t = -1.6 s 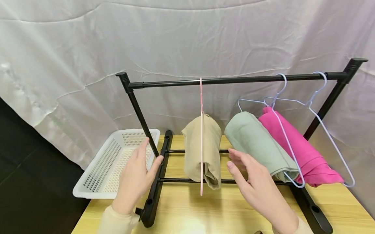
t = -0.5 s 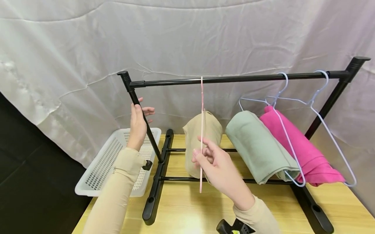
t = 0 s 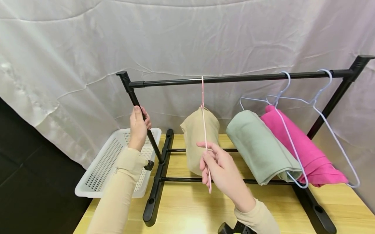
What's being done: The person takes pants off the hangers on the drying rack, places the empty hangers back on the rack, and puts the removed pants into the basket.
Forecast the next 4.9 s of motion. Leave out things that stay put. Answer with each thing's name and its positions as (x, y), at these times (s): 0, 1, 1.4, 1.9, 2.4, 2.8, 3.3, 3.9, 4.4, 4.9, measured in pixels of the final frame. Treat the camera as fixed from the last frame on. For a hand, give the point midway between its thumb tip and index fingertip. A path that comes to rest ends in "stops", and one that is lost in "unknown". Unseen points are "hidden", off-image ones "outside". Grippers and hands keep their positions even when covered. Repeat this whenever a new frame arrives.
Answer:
pink wire hanger: (204, 125) (212, 121) (213, 119) (214, 120) (212, 118) (212, 115) (215, 112) (217, 109) (214, 121) (213, 129)
beige folded pants: (199, 138) (198, 139) (196, 141) (200, 141) (198, 140) (195, 136) (195, 134) (198, 130) (198, 144) (200, 150)
right hand: (200, 149) (219, 147) (228, 145) (229, 144) (228, 143) (228, 141) (231, 142) (235, 140) (235, 153) (236, 164)

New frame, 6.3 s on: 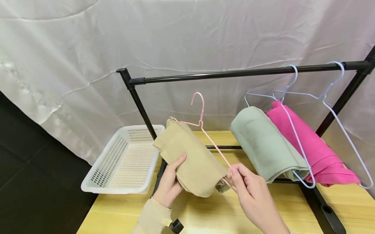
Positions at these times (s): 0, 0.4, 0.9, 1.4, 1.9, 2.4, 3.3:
beige folded pants: (191, 158) (189, 160) (191, 162) (191, 161) (190, 160) (186, 158) (179, 156)
left hand: (187, 153) (185, 151) (187, 148) (186, 145) (184, 141) (178, 138) (165, 131)
right hand: (231, 174) (229, 175) (227, 172) (226, 169) (228, 167) (230, 166) (232, 165)

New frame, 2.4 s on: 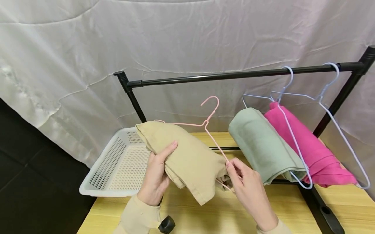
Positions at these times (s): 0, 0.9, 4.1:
pink wire hanger: (212, 138) (213, 137) (207, 131)
beige folded pants: (183, 159) (177, 158) (110, 150)
left hand: (176, 140) (162, 133) (109, 135)

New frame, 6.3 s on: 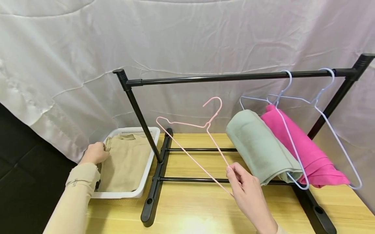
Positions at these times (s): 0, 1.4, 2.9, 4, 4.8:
pink wire hanger: (207, 132) (209, 128) (195, 102) (192, 115) (195, 116)
beige folded pants: (124, 162) (108, 162) stops
left hand: (106, 153) (136, 103) stops
right hand: (227, 171) (228, 171) (215, 139) (207, 146) (206, 148)

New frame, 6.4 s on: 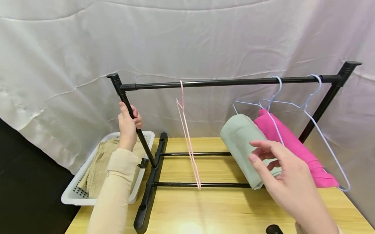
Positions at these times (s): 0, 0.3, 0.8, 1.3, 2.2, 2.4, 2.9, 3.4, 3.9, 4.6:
light blue wire hanger: (272, 120) (272, 120) (272, 120) (273, 119) (271, 119) (270, 119) (268, 118) (271, 112) (271, 109) (272, 116)
mint green folded pants: (246, 144) (246, 144) (246, 144) (246, 144) (249, 150) (250, 150) (247, 149) (248, 143) (248, 141) (251, 151)
right hand: (251, 151) (276, 139) (279, 138) (278, 144) (281, 145) (280, 145) (278, 142) (282, 138) (282, 136) (284, 145)

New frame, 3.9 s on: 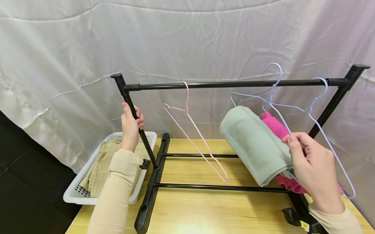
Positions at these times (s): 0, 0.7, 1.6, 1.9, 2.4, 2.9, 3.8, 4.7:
light blue wire hanger: (277, 111) (278, 119) (269, 130) (267, 132) (262, 135) (255, 139) (251, 139) (250, 139)
mint green folded pants: (255, 145) (258, 154) (258, 166) (257, 169) (254, 171) (248, 174) (237, 172) (235, 172)
left hand: (132, 110) (134, 108) (151, 146) (178, 161) (211, 170) (221, 167) (217, 158) (213, 159)
right hand: (287, 139) (289, 149) (282, 161) (280, 163) (275, 166) (269, 170) (266, 171) (265, 170)

